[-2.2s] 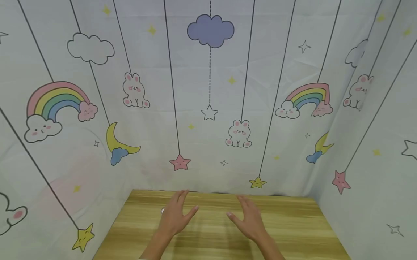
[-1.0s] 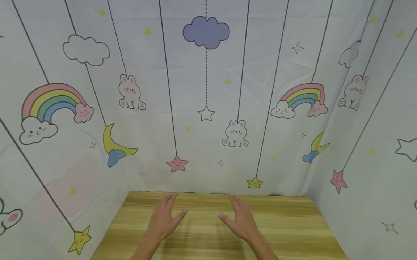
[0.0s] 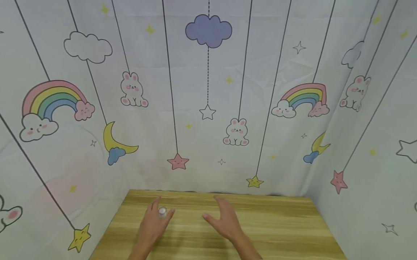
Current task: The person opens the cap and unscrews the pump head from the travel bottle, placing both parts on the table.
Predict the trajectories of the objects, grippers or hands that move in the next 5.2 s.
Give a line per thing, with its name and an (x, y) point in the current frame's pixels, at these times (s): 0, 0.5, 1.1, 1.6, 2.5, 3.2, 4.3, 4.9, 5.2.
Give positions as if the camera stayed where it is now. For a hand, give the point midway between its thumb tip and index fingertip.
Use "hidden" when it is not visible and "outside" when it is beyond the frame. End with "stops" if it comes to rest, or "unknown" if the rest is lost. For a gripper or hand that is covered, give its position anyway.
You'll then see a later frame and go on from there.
small travel bottle with white pump head: (163, 214) (163, 214) (163, 214) (163, 214) (162, 216) (169, 217) (189, 224) (197, 225) (200, 224)
clear plastic cap: (163, 212) (163, 212) (163, 212) (163, 212) (162, 212) (169, 213) (189, 219) (196, 220) (200, 220)
left hand: (164, 200) (162, 202) (161, 203) (161, 208) (161, 215) (168, 215) (189, 223) (196, 224) (200, 223)
right hand: (205, 203) (194, 207) (182, 215) (178, 219) (179, 223) (180, 225) (188, 226) (192, 228) (196, 227)

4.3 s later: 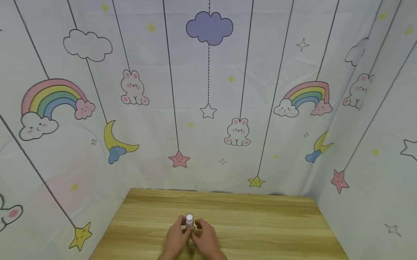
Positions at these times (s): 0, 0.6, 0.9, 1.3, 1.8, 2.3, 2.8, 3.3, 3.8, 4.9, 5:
small travel bottle with white pump head: (190, 223) (197, 225) (201, 224) (207, 224) (212, 225) (217, 225) stops
clear plastic cap: (190, 218) (197, 220) (201, 219) (207, 219) (212, 219) (217, 220) stops
left hand: (189, 222) (197, 224) (201, 223) (206, 222) (212, 224) (216, 225) stops
right hand: (188, 225) (193, 227) (197, 226) (203, 226) (208, 226) (213, 228) stops

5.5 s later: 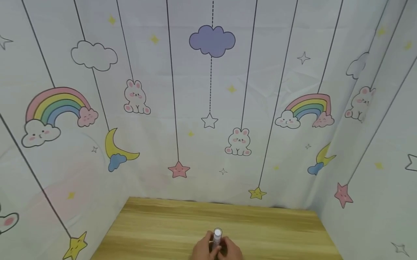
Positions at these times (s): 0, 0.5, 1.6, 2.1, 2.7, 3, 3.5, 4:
right hand: (213, 243) (214, 243) (213, 244) (217, 241) (216, 231) (213, 228) (211, 227) (210, 229)

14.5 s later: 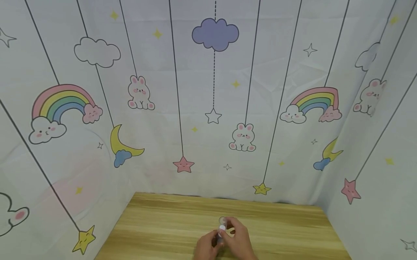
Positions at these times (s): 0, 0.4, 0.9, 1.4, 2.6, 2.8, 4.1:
clear plastic cap: (223, 222) (223, 221) (223, 220) (225, 219) (230, 217) (232, 217) (234, 217)
right hand: (217, 222) (217, 221) (216, 218) (218, 218) (223, 217) (224, 216) (228, 216)

